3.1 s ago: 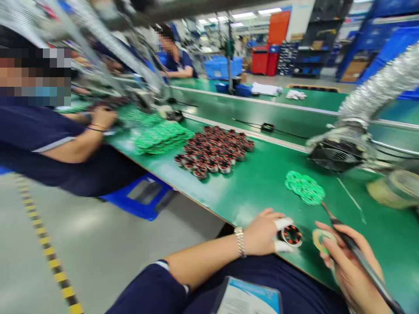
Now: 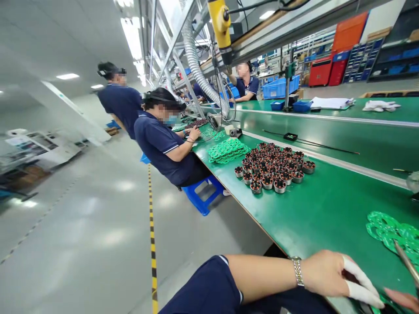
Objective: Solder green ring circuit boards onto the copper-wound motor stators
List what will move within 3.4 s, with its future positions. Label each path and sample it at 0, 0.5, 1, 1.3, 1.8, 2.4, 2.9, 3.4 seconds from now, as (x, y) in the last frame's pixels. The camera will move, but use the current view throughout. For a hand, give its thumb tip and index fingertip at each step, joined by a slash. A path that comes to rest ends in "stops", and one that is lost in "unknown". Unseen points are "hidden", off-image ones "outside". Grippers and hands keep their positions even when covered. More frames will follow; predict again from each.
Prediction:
copper-wound motor stator: hidden hidden (380, 312) outside stops
left hand: (392, 311)/(386, 305) outside/(376, 305) (383, 311)/(371, 303) (379, 312)/(367, 301) (378, 306)/(363, 293) (379, 306)/(363, 293) (378, 303)/(363, 292) (377, 303)/(364, 292)

